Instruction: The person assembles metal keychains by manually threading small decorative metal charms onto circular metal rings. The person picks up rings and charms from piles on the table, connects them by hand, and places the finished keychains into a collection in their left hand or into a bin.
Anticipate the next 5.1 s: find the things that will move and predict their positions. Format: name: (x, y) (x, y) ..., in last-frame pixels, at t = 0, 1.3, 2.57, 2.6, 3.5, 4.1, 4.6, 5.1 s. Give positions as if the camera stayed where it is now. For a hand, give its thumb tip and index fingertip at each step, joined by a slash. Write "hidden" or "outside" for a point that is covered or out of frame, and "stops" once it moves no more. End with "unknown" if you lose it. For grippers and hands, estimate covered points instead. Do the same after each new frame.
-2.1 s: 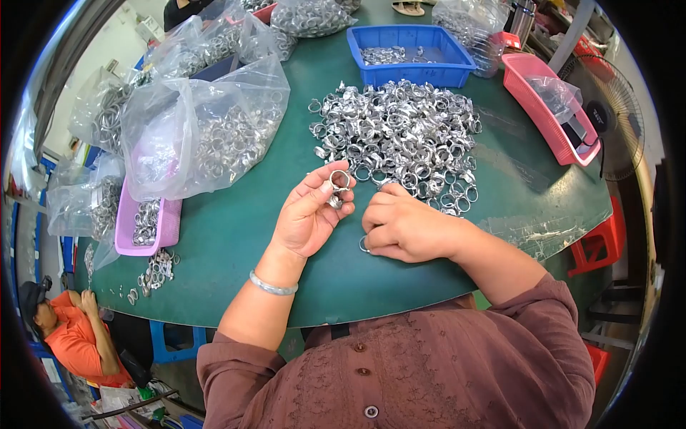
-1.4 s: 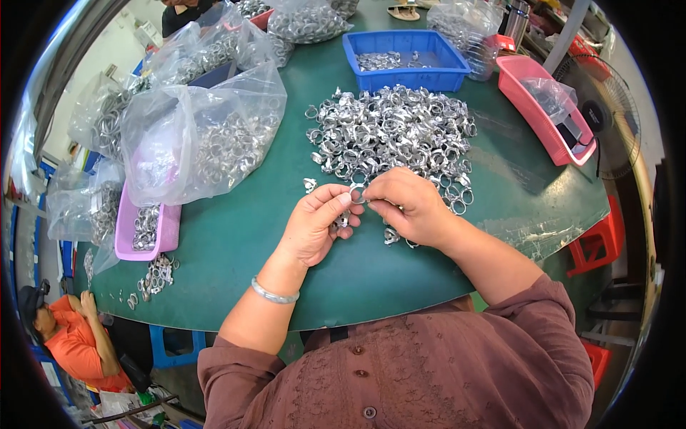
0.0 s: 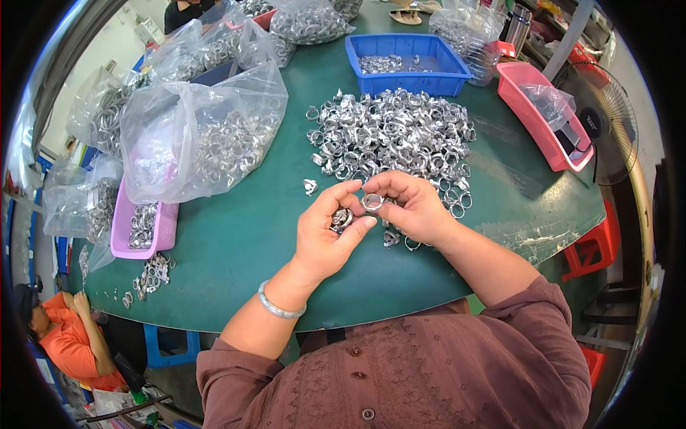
silver metal ring: (310, 187) (310, 187) (322, 224) (322, 223) (360, 202) (358, 196) (357, 203) (350, 199)
left hand: (370, 222)/(358, 183) (165, 78)/(164, 76) (324, 235)/(318, 207) (324, 235)/(318, 208) (359, 209)/(354, 181) (352, 201)/(348, 169) (358, 217)/(338, 170) (353, 214)/(331, 168)
right hand: (374, 208)/(366, 190) (382, 179)/(376, 171) (369, 210)/(364, 204) (369, 210)/(365, 204) (374, 205)/(366, 196) (375, 204)/(368, 192) (375, 205)/(366, 192) (377, 198)/(370, 188)

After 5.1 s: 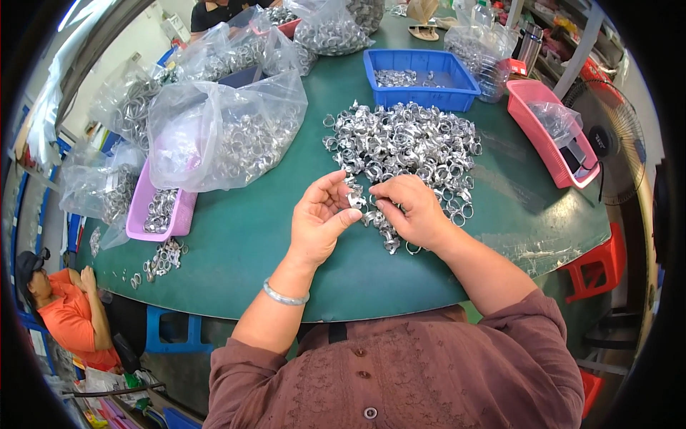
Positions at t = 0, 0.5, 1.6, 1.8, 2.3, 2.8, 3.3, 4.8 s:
silver metal ring: (356, 199) (349, 193) (322, 208) (323, 209) (336, 218) (341, 224) (347, 230) (321, 207)
silver metal ring: hidden hidden hidden hidden (367, 197) (369, 202) (366, 203) (322, 206)
left hand: (359, 215)/(342, 172) (349, 202)/(337, 168) (319, 184)/(332, 182) (320, 185)/(332, 183) (341, 195)/(352, 192) (358, 208)/(364, 204) (354, 205)/(364, 208) (312, 183)/(327, 183)
right hand: (383, 202)/(376, 192) (383, 200)/(377, 190) (373, 220)/(373, 214) (374, 217)/(373, 211) (377, 207)/(376, 183) (374, 214)/(372, 186) (374, 214)/(372, 179) (371, 229)/(367, 218)

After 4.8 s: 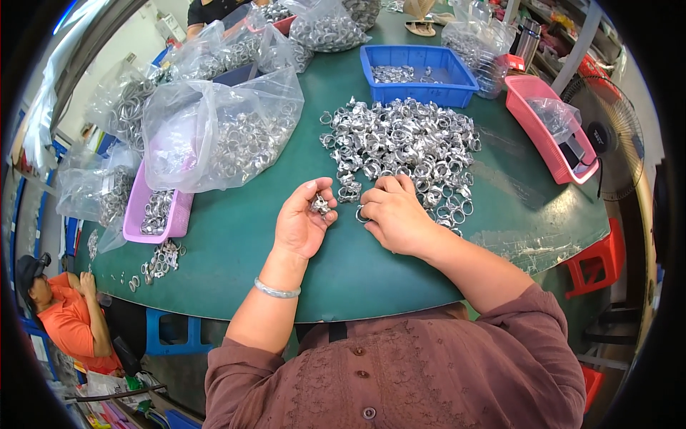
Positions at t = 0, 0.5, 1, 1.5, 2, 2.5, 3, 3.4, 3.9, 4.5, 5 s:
silver metal ring: (319, 205) (341, 226) hidden hidden hidden hidden (342, 224) (346, 226) (332, 219) (314, 204) (166, 134)
silver metal ring: (362, 213) (363, 204) (363, 204) (365, 201) (368, 204) (367, 211) (366, 200) (358, 202) (335, 194) (315, 196) hidden
left hand: (309, 181)/(325, 180) (349, 201)/(355, 199) (352, 205)/(358, 199) (356, 204)/(358, 200) (356, 202)/(359, 201) (358, 203)/(361, 201) (345, 198)/(352, 193) (350, 199)/(359, 201) (323, 186)/(348, 196) (298, 178)/(321, 175) (149, 113)/(165, 108)
right hand: (370, 226)/(366, 216) (368, 214)/(370, 193) (369, 215)/(365, 184) (375, 213)/(371, 192) (374, 215)/(369, 194) (372, 222)/(365, 199) (373, 211)/(362, 189) (367, 215)/(362, 187) (374, 210)/(369, 181) (376, 202)/(372, 183) (375, 207)/(370, 189)

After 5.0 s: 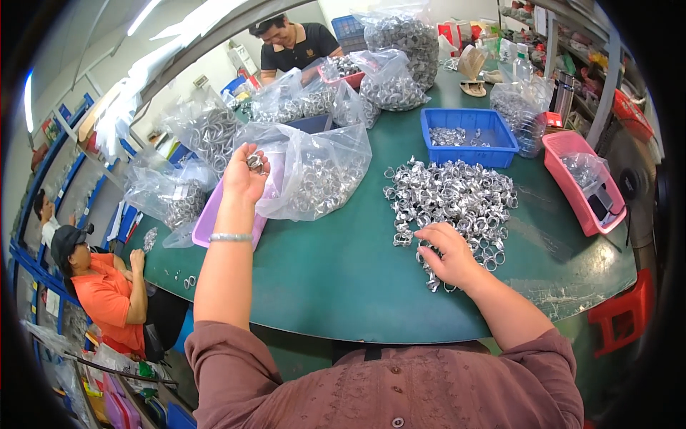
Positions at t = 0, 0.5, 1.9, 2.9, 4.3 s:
left hand: (244, 142)/(257, 141) (298, 144)/(292, 135) (406, 247)/(407, 234) (402, 251)/(404, 242) (394, 247)/(401, 241)
right hand: (423, 251)/(420, 236) (421, 259)/(416, 245) (421, 269)/(414, 255) (421, 268)/(413, 249) (422, 266)/(420, 256)

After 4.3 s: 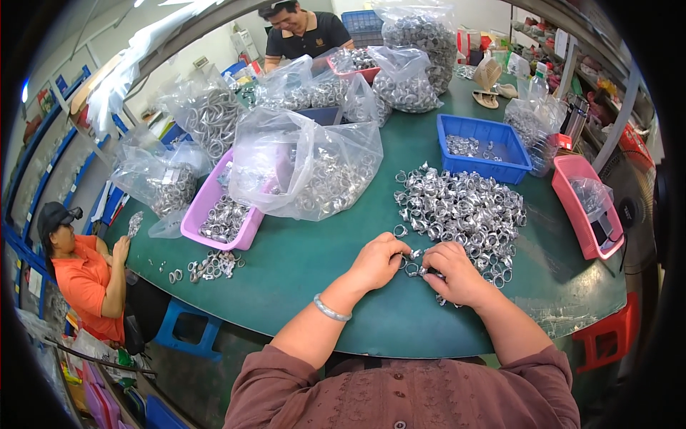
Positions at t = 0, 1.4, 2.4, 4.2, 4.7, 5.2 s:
silver metal ring: (415, 254) (416, 248) (419, 252) (386, 238) (374, 245) (390, 248)
silver metal ring: hidden hidden hidden (402, 262) (404, 264) (415, 248)
left hand: (399, 256)/(408, 250) (407, 252)/(412, 241) (409, 249)/(415, 248) (379, 225)/(397, 223) (377, 226)/(384, 224) (404, 249)/(414, 236)
right hand: (429, 278)/(428, 268) (427, 266)/(429, 250) (433, 261)/(436, 233) (424, 250)/(424, 240) (408, 276)/(402, 256) (421, 249)/(418, 232)

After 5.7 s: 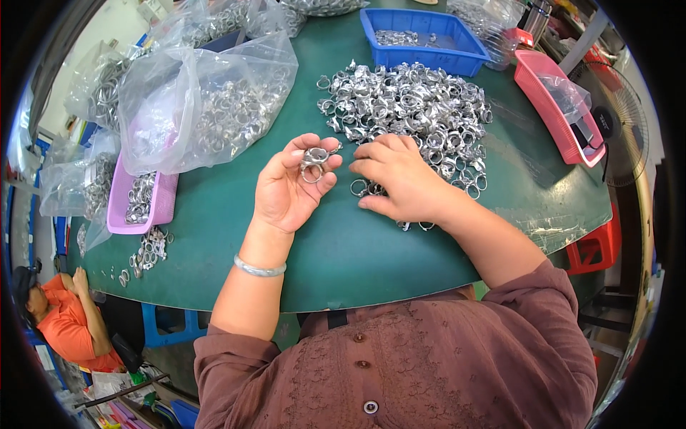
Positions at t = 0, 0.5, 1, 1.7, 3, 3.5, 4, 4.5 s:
silver metal ring: (312, 169) (315, 177) (334, 186) (336, 186) (328, 176) (327, 176) (327, 174) (332, 180)
silver metal ring: (359, 188) (350, 164) stops
left hand: (299, 145)/(316, 134) (315, 152)/(325, 147) (338, 163)/(343, 167) (339, 163)/(347, 166) (352, 175)/(349, 152) (353, 176)/(345, 146) (351, 171)/(349, 156) (347, 169)/(349, 158)
right hand: (366, 196)/(359, 170) (363, 179)/(360, 172) (369, 164)/(366, 139) (367, 166)/(356, 147) (370, 168)/(360, 131) (367, 178)/(355, 140) (365, 172)/(357, 141) (366, 169)/(359, 143)

